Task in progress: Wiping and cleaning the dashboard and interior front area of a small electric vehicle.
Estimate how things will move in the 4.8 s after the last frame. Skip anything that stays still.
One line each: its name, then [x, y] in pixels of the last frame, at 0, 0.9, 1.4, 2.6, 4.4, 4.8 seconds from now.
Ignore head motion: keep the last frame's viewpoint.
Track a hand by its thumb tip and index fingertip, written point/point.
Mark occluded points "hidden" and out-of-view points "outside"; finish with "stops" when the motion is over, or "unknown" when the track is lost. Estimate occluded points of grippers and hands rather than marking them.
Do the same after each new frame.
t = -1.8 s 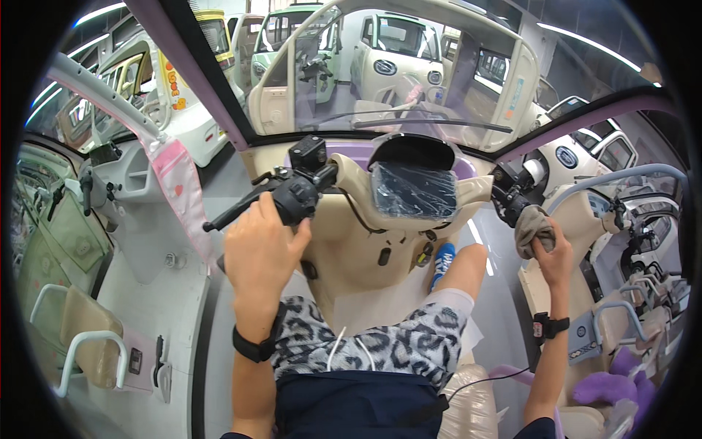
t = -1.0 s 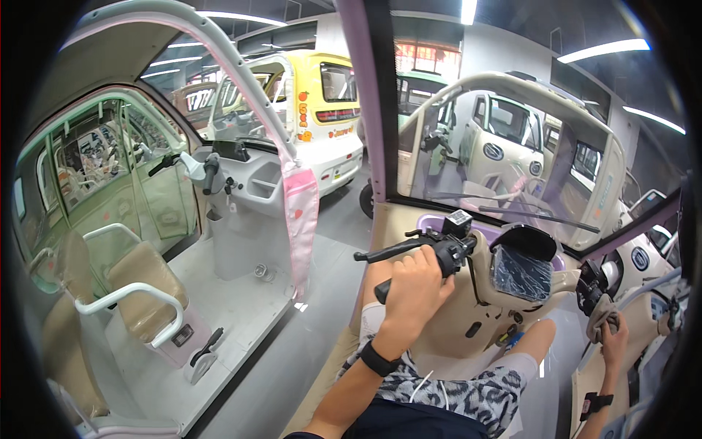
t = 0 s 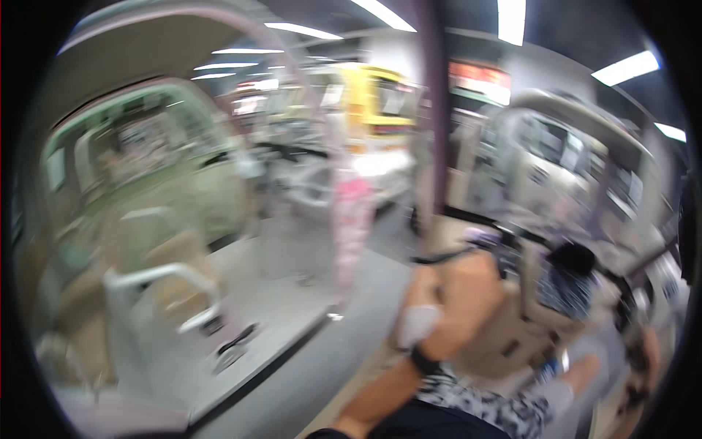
gray-beige cleaning cloth: hidden [622, 346] [617, 331] [527, 348] [516, 373] [513, 376]
left hand: [492, 279]/[479, 270] [449, 290]/[448, 272] [460, 288]/[454, 265] [465, 287]/[463, 263] [500, 358]/[502, 354] [508, 346]/[508, 345]

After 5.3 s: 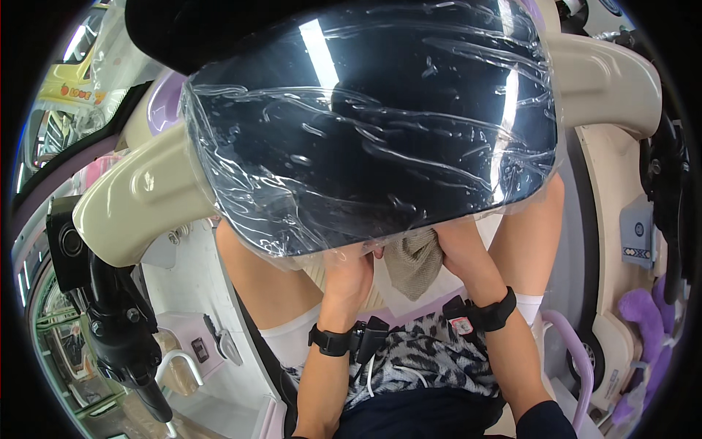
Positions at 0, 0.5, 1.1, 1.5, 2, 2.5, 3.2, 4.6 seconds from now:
left hand: [361, 217]/[364, 205] [360, 213]/[368, 205] [358, 207]/[369, 211] [359, 205]/[369, 207] [353, 207]/[366, 199] [352, 207]/[368, 202] [352, 207]/[369, 206] [347, 209]/[359, 196]
right hand: [409, 207]/[409, 179] [409, 209]/[400, 198] [405, 206]/[402, 186] [406, 203]/[397, 195] [403, 206]/[389, 200] [403, 203]/[389, 206] [404, 200]/[389, 197] [398, 202]/[386, 202]

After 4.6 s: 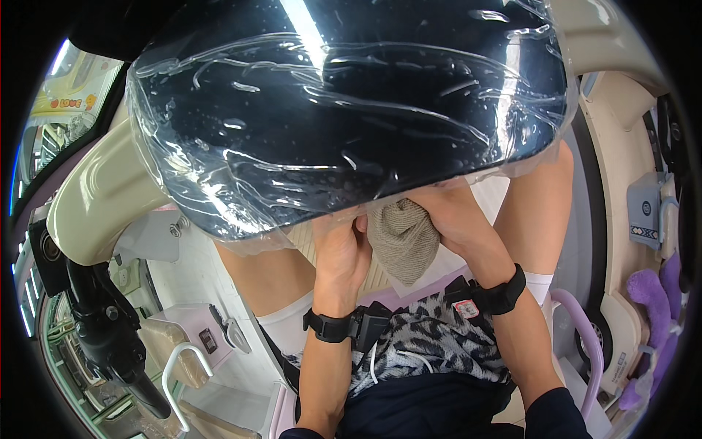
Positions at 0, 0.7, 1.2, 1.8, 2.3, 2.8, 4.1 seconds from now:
left hand: [337, 185]/[350, 171] [335, 183]/[346, 167] [352, 190]/[347, 174] [339, 184]/[345, 169] [339, 185]/[346, 173] [339, 187]/[346, 174] [348, 184]/[364, 180]
right hand: [390, 174]/[377, 174] [389, 173]/[376, 173] [391, 174]/[378, 166] [390, 177]/[382, 156] [389, 176]/[381, 158] [391, 176]/[382, 164] [394, 179]/[383, 174]

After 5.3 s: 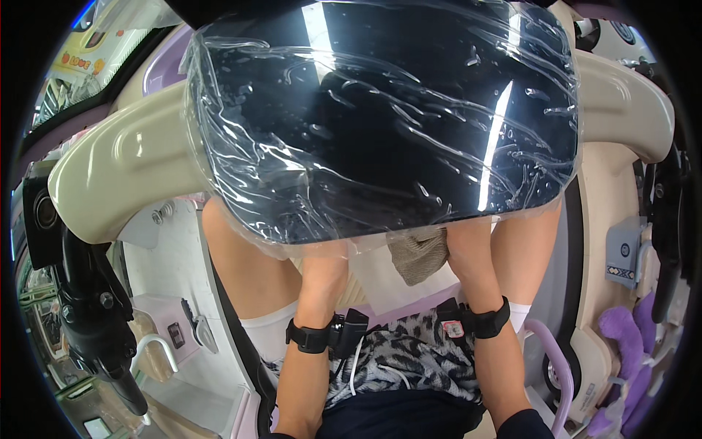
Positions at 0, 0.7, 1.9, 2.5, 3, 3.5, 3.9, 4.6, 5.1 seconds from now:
gray-beige cleaning cloth: [418, 252] [406, 251] [395, 253] [407, 260] [431, 263] [438, 260] [436, 254] [436, 252] [458, 240]
left hand: [339, 207]/[345, 206] [369, 230]/[368, 216] [365, 232]/[364, 214] [381, 223]/[384, 220] [410, 246]/[407, 237] [405, 242]/[408, 224] [364, 213]/[352, 190] [351, 214]/[347, 191] [353, 212]/[350, 188]
right hand: [430, 201]/[441, 171] [425, 222]/[428, 185] [392, 220]/[392, 192] [401, 208]/[404, 184] [412, 214]/[405, 202] [426, 209]/[424, 203] [419, 211]/[418, 188] [426, 208]/[423, 197] [437, 198]/[440, 170]

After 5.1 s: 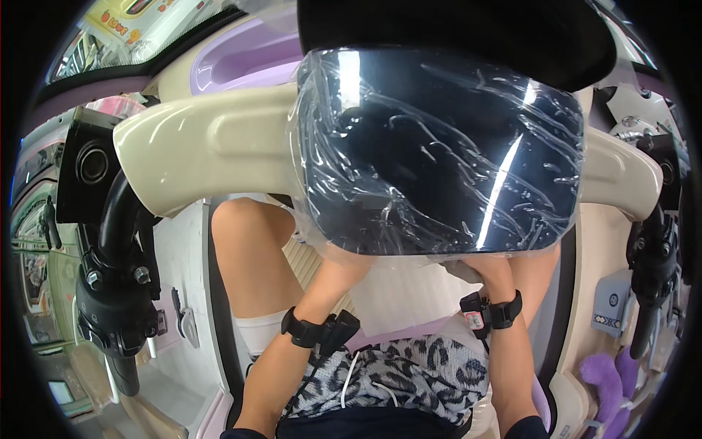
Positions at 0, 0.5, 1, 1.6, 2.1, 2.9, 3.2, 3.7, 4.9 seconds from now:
gray-beige cleaning cloth: [461, 271] [442, 270] [396, 268] stops
left hand: [372, 232]/[373, 210] [379, 235]/[378, 215] [382, 230]/[379, 209] [379, 236]/[378, 214] [379, 239]/[375, 211] [386, 242]/[379, 214] [387, 242]/[381, 212] [394, 243]/[384, 209] [400, 241]/[395, 211]
right hand: [447, 230]/[454, 205] [441, 236]/[443, 217] [431, 232]/[431, 212] [438, 238]/[437, 216] [440, 237]/[437, 217] [435, 236]/[432, 214] [433, 236]/[432, 214] [432, 235]/[431, 210] [437, 227]/[441, 202]

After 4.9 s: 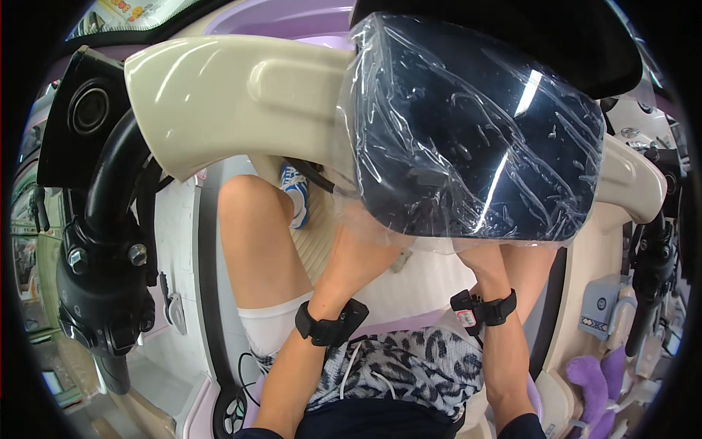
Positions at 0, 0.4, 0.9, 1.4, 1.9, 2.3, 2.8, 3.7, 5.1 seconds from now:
left hand: [409, 231]/[406, 200] [378, 225]/[379, 225] [379, 221]/[381, 219] [392, 232]/[394, 196] [407, 239]/[393, 199] [398, 226]/[395, 205] [398, 225]/[391, 194] [402, 229]/[394, 192] [396, 220]/[391, 193]
right hand: [442, 220]/[448, 196] [463, 222]/[464, 204] [460, 218]/[461, 201] [450, 220]/[457, 197] [449, 221]/[454, 198] [447, 222]/[453, 199] [450, 224]/[450, 202] [448, 223]/[453, 197] [437, 221]/[441, 202]

